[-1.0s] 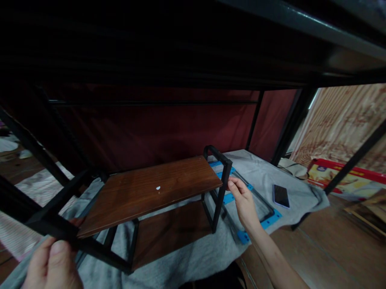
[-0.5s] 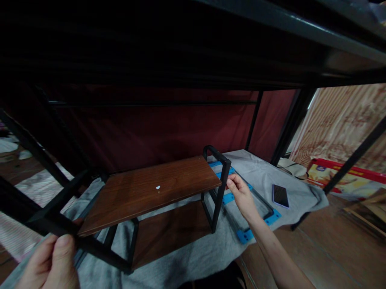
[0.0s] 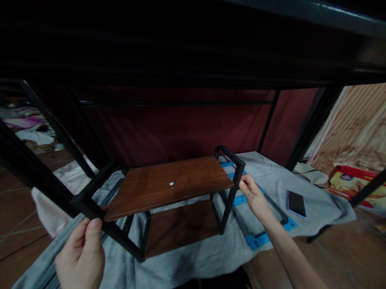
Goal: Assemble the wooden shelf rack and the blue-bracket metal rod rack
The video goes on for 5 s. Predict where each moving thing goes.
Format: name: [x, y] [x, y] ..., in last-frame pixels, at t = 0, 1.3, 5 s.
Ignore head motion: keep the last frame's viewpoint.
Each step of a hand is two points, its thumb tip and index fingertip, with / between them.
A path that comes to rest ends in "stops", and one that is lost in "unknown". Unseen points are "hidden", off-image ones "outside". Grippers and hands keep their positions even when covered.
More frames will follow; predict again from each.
left hand: [99, 221]/[103, 216] [92, 226]/[102, 217] [132, 174]/[128, 175]
right hand: [240, 182]/[238, 184] [238, 187]/[236, 185] [219, 156]/[218, 155]

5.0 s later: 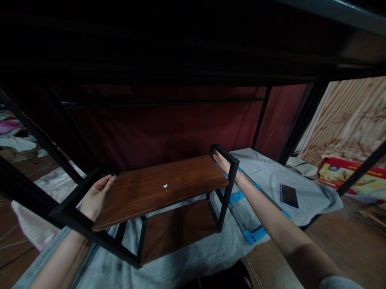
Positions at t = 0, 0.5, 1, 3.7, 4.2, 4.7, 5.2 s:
two-tier wooden shelf rack with black frame: [164, 202] [167, 203] [168, 203] hidden outside [317, 250] [316, 247]
left hand: [121, 179]/[117, 179] [119, 185]/[115, 177] [97, 200]/[101, 193] unknown
right hand: [213, 154]/[212, 154] [215, 157]/[214, 156] [227, 160]/[218, 159] unknown

